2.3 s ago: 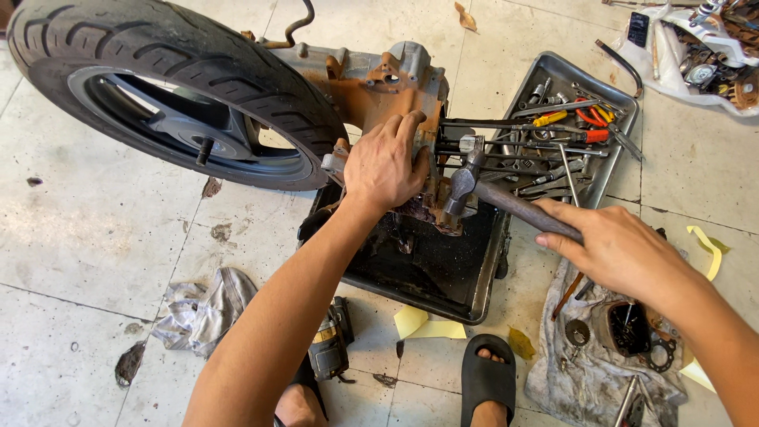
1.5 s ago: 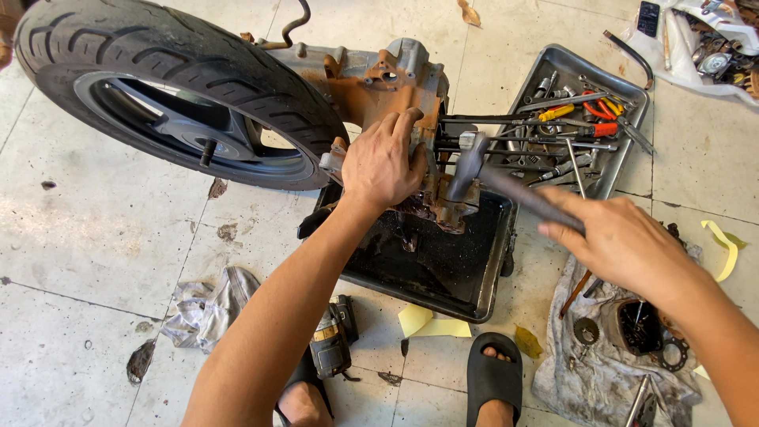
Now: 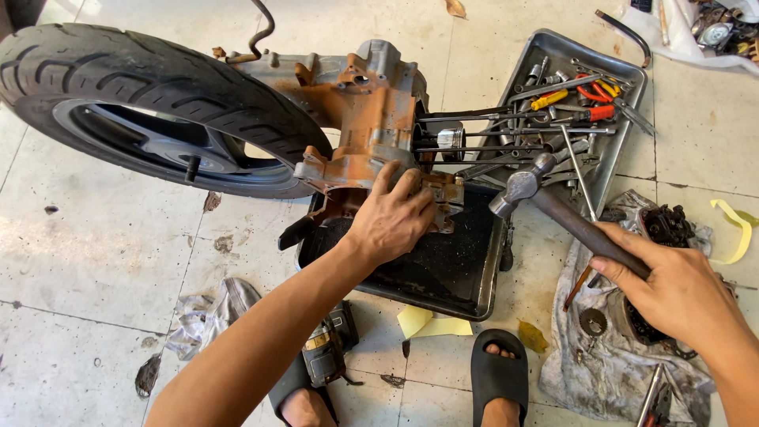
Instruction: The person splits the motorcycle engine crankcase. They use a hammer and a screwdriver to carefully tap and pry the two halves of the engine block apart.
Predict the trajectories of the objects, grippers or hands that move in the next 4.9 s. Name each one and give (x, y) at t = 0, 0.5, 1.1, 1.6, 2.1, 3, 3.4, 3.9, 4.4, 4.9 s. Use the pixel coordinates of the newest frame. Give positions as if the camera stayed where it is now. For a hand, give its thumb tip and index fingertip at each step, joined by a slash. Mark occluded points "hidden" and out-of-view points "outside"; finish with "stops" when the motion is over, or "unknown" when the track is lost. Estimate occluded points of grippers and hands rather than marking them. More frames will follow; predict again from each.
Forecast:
ball-peen hammer: (572, 222) (544, 228) (509, 197) (510, 200) (517, 180) (510, 198) (519, 180) (519, 188) (527, 279) (528, 264)
left hand: (438, 225)/(429, 210) (430, 217)/(431, 203) (394, 195)/(392, 144) (399, 194)/(391, 148) (397, 193)/(391, 149) (394, 195)/(389, 151) (393, 195)/(389, 153) (395, 196)/(389, 155) (402, 194)/(397, 147) (401, 194)/(398, 150)
right hand: (599, 267)/(602, 229) (564, 269)/(563, 229) (539, 231)/(530, 190) (542, 234)/(533, 187) (543, 228)/(540, 185) (538, 236)/(532, 190) (539, 229)/(536, 183) (538, 236)/(535, 189) (559, 279)/(516, 276) (567, 269)/(500, 263)

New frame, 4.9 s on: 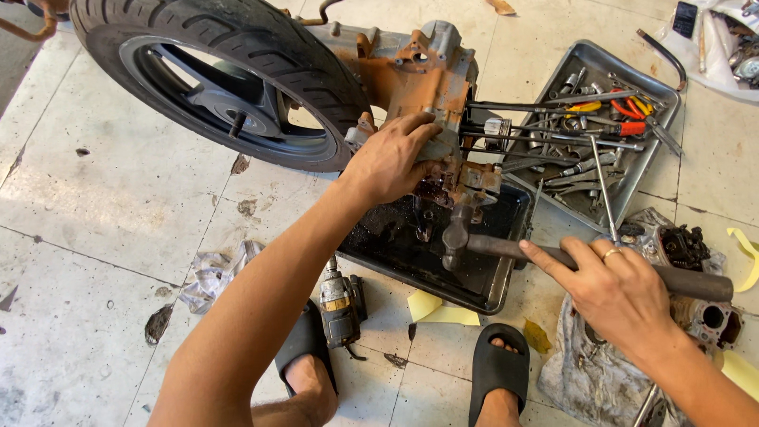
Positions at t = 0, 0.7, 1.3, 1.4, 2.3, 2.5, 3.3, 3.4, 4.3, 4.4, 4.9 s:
ball-peen hammer: (551, 256) (547, 287) (597, 299) (630, 285) (605, 198) (591, 201) (573, 267) (584, 278) (594, 248) (592, 258) (590, 252)
left hand: (437, 173)/(439, 130) (441, 172)/(442, 128) (428, 221)/(427, 204) (444, 257)/(445, 248) (475, 215)/(448, 193) (477, 214)/(447, 196) (474, 225)/(447, 192) (469, 224)/(447, 192) (471, 222)/(446, 194) stops
right hand: (588, 265)/(525, 251) (574, 297)/(527, 271) (615, 324)/(609, 308) (640, 308)/(637, 306) (609, 231)/(626, 215) (596, 232)/(617, 208) (579, 294)/(573, 250) (586, 302)/(588, 268) (576, 275)/(583, 238) (579, 279)/(582, 244) (588, 275)/(591, 241)

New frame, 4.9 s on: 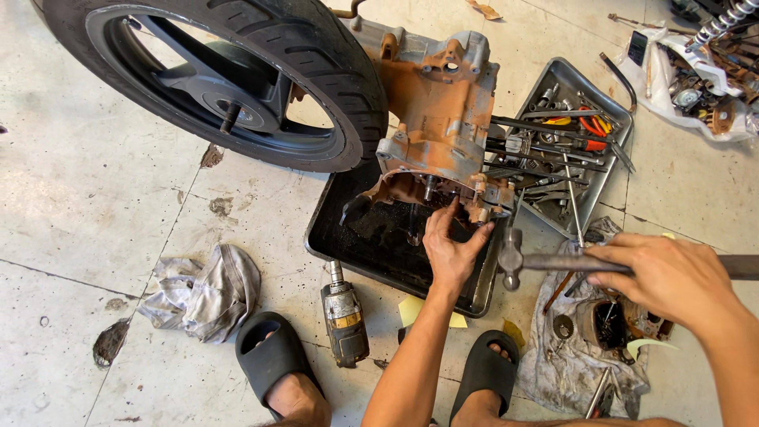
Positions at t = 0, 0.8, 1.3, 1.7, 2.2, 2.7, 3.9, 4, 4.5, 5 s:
ball-peen hammer: (593, 263) (581, 205) (573, 208) (610, 280) (616, 271) (614, 291) (516, 338) (521, 338) (525, 349) (525, 349)
small round metal engine cover: (478, 213) (475, 213) (476, 215) (475, 216) (478, 235) (465, 244) (527, 249) (540, 255) (584, 341) (589, 361)
left hand: (491, 230)/(457, 202) (490, 223)/(460, 209) (490, 224)/(461, 210) (483, 236)/(456, 202) (491, 246)/(480, 221) (449, 279)/(441, 259) (503, 255)/(508, 250) (510, 260)/(512, 256) (559, 344)/(561, 329) (560, 360)/(566, 347)
right hand: (593, 285)/(591, 252) (593, 222)/(585, 205) (588, 223)/(579, 209) (613, 302)/(589, 269) (618, 295)/(602, 262) (620, 323)/(622, 294) (513, 350)/(521, 337) (517, 351)/(524, 339) (542, 351)/(555, 346) (568, 376)/(572, 375)

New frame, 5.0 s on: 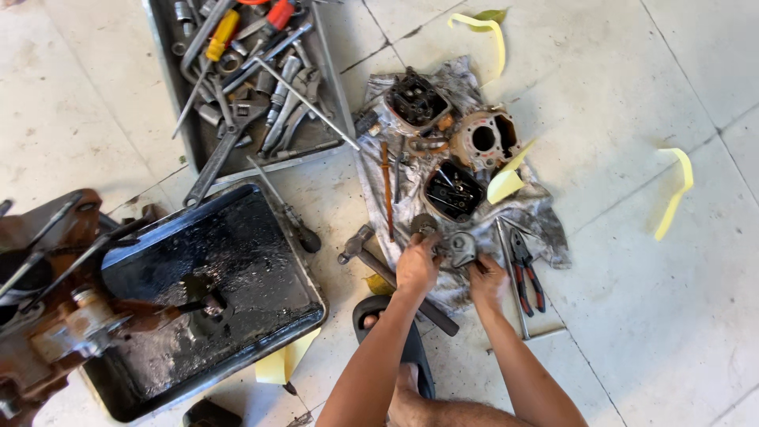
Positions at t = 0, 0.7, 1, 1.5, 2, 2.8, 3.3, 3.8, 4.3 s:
left hand: (441, 265)/(441, 244) (163, 353)/(151, 350) (128, 341)/(109, 342) (139, 327)/(124, 326) (143, 322)/(120, 330) (139, 325)/(114, 330) (119, 332)/(139, 321) (115, 332)/(153, 324) (121, 319)/(142, 335)
right hand: (468, 262)/(473, 255) (360, 301)/(351, 277) (279, 410)/(261, 376) outside outside outside outside outside outside

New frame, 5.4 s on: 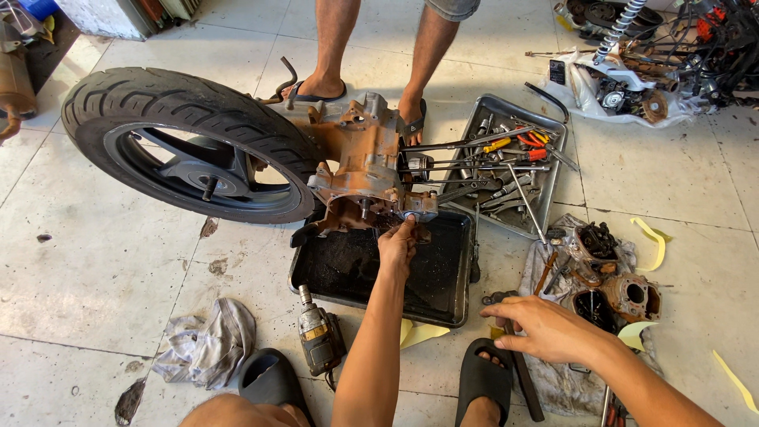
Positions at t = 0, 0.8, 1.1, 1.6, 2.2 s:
left hand: (414, 220)/(410, 231) (418, 225)/(412, 243) (412, 225)/(409, 228) (420, 276)/(413, 268) (383, 306)/(379, 295)
right hand: (497, 349)/(483, 320) (580, 303)/(569, 269) (620, 352)/(620, 337) (544, 357)/(582, 341) (534, 337)/(551, 325)

